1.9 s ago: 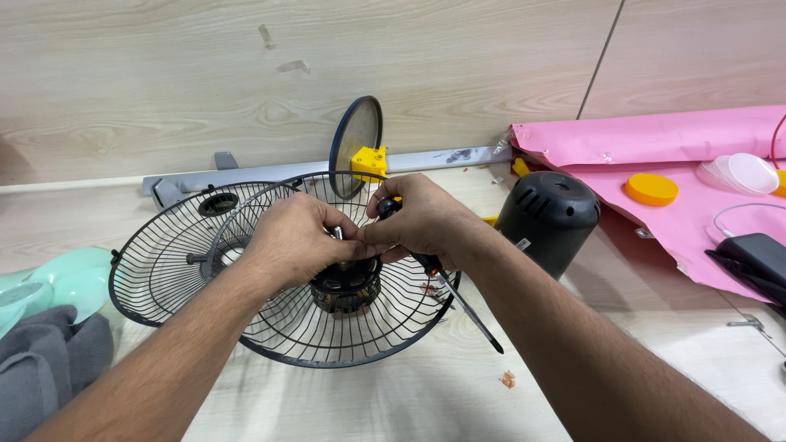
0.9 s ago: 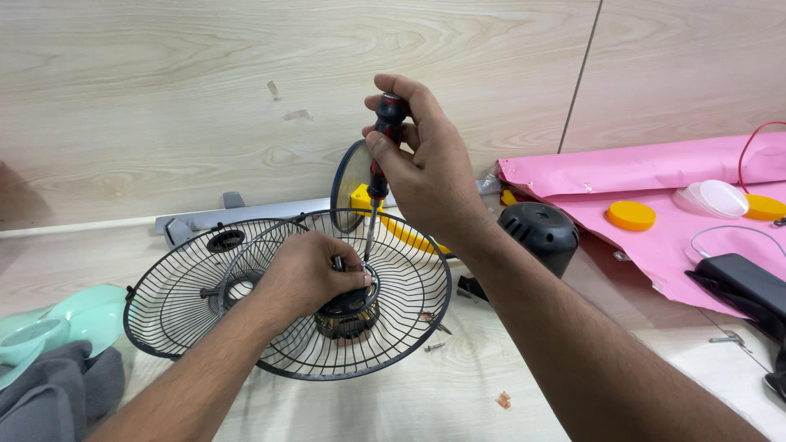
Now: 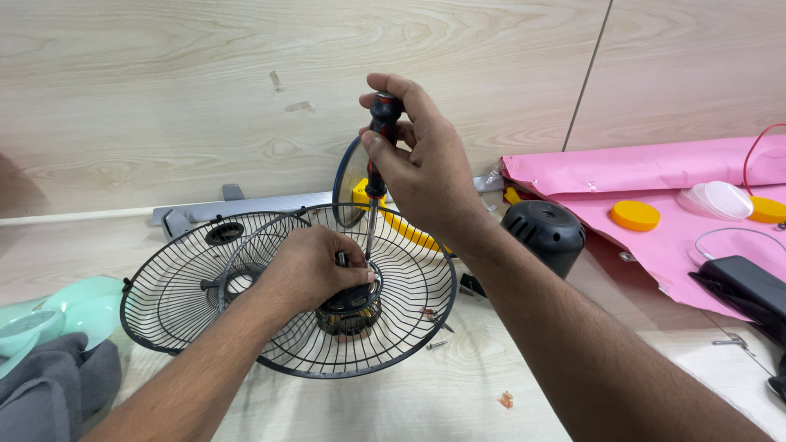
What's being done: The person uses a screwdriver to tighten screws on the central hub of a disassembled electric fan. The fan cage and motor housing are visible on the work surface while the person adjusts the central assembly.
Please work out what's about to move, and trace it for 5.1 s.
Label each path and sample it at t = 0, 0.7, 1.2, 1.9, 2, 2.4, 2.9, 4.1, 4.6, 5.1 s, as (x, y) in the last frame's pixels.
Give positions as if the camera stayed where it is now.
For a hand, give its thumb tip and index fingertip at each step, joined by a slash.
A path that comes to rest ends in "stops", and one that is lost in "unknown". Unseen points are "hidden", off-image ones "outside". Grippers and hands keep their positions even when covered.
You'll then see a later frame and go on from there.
black and red screwdriver: (377, 178) (364, 185) (361, 187) (363, 187) (366, 184) (369, 185) (376, 181) (362, 180) (367, 180) (356, 185)
right hand: (369, 134)/(372, 78) (337, 152)/(333, 95) (334, 156)/(332, 100) (343, 143)/(333, 100) (344, 138)/(335, 95) (352, 145)/(345, 104) (391, 130)/(360, 87) (365, 132)/(325, 87) (343, 140)/(341, 104) (325, 153)/(320, 100)

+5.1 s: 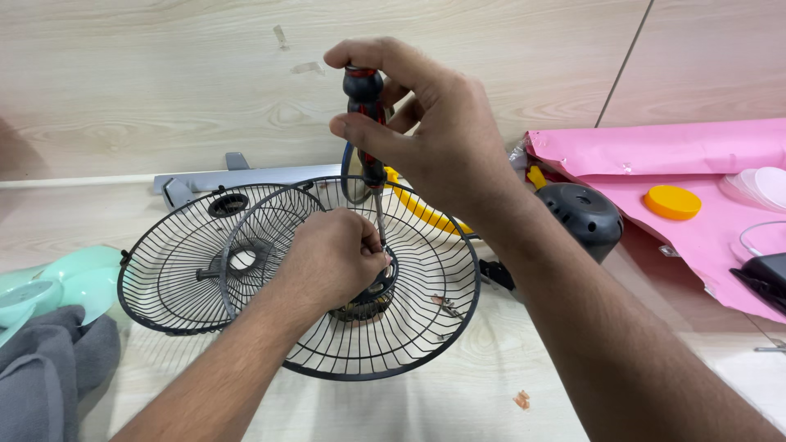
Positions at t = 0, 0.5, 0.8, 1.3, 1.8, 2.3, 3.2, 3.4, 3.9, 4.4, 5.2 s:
black and red screwdriver: (372, 166) (374, 163) (380, 162) (377, 161) (381, 164) (383, 165) (392, 165) (386, 163) stops
left hand: (387, 263)/(372, 265) (383, 263)/(371, 263) (382, 263)/(373, 265) (384, 265)/(371, 266) (384, 265)/(370, 263) (383, 266)/(368, 266) (384, 286)/(368, 257) stops
right hand: (338, 128)/(333, 65) (351, 125)/(341, 61) (359, 125)/(356, 41) (371, 114)/(356, 41) (378, 102)/(349, 39) (360, 113)/(348, 51) (377, 111)/(364, 46) (392, 116)/(366, 54) (392, 124)/(366, 55) (369, 105)/(343, 39) (361, 131)/(357, 64)

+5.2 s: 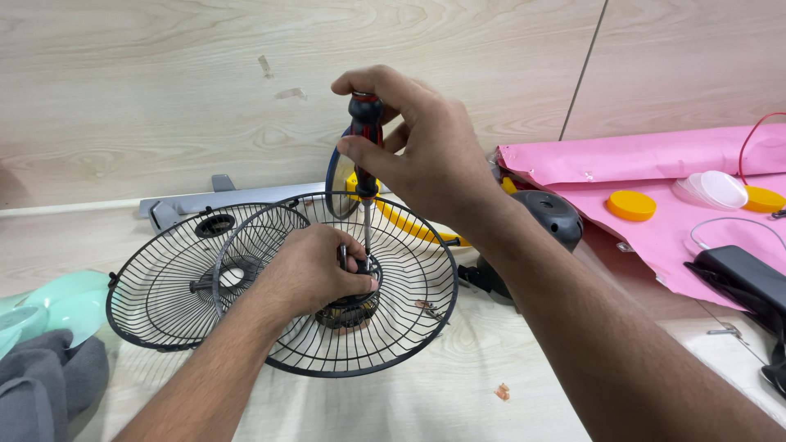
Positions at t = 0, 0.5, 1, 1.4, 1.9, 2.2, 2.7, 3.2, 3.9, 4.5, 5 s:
right hand: (345, 146)/(339, 87) (361, 134)/(335, 75) (366, 133)/(328, 78) (371, 124)/(354, 77) (354, 132)/(334, 86) (347, 135)/(334, 86) (346, 135)/(328, 87) (363, 140)/(333, 88) (349, 142)/(338, 93) (338, 147)/(331, 97) (337, 134)/(324, 85)

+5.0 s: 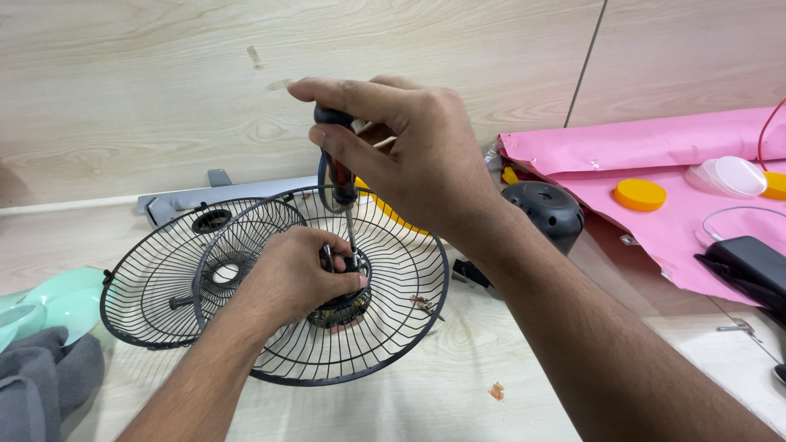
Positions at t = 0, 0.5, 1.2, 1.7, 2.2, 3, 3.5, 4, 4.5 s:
black and red screwdriver: (344, 185) (337, 184) (342, 180) (343, 176) (345, 170) (342, 165) (338, 172) stops
left hand: (369, 288)/(348, 269) (369, 286)/(348, 266) (364, 288)/(347, 265) (366, 287)/(345, 265) (365, 284)/(343, 262) (360, 279)/(333, 259) (359, 281)/(337, 260) stops
right hand: (310, 134)/(292, 81) (332, 144)/(286, 81) (325, 142)/(295, 81) (354, 133)/(310, 70) (342, 117)/(319, 64) (363, 121)/(336, 65) (323, 138)/(311, 86) (333, 130)/(324, 86) (364, 124)/(321, 79)

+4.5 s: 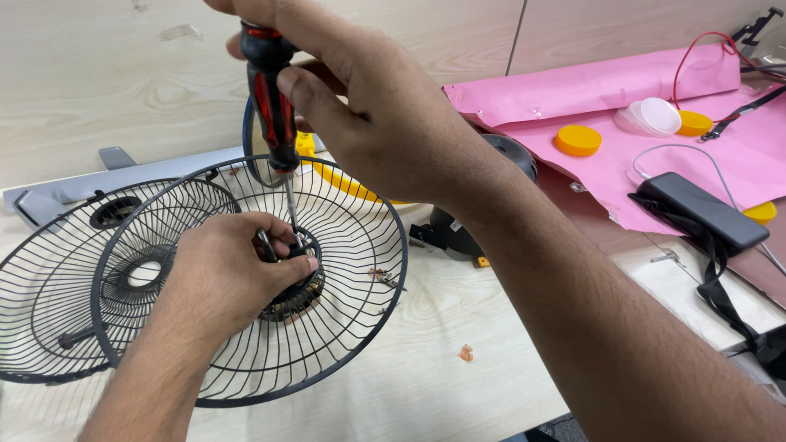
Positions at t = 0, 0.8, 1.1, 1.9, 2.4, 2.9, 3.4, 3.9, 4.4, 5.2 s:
black and red screwdriver: (280, 140) (288, 149) (283, 138) (287, 136) (288, 138) (293, 133) (258, 148) (291, 137) (271, 137) (263, 141)
right hand: (305, 78)/(240, 11) (246, 90)/(213, 5) (297, 89)/(242, 1) (264, 77)/(246, 6) (293, 78)/outside (297, 67)/(273, 3) (219, 103)/(240, 66) (286, 77)/(272, 54) (267, 65)/(236, 41) (232, 80)/outside

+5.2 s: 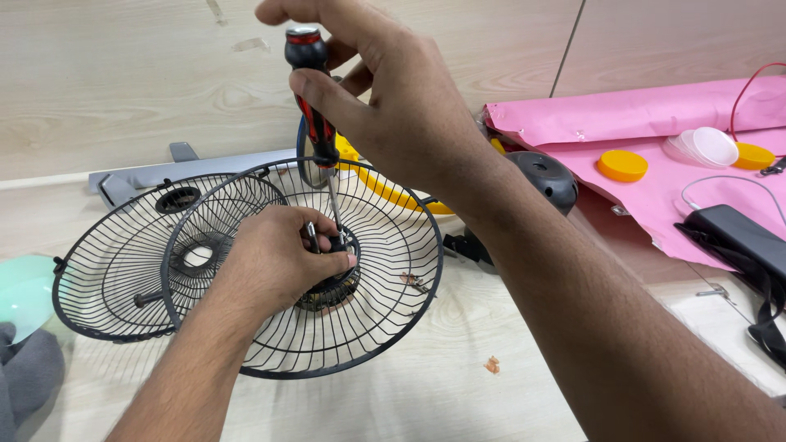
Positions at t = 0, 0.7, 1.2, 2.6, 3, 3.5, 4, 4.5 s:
black and red screwdriver: (322, 139) (325, 141) (329, 145) (331, 137) (335, 137) (338, 136) (328, 138) (334, 140)
left hand: (354, 269)/(330, 246) (355, 264)/(329, 249) (337, 254)/(329, 245) (338, 249)/(327, 243) (337, 250)/(321, 244) (341, 247)/(324, 240) (343, 245)/(324, 239) (353, 256)/(327, 246)
right hand: (301, 85)/(276, 17) (302, 90)/(285, 26) (301, 94)/(293, 30) (333, 94)/(297, 20) (350, 92)/(304, 23) (347, 80)/(307, 21) (314, 83)/(299, 38) (316, 86)/(313, 46)

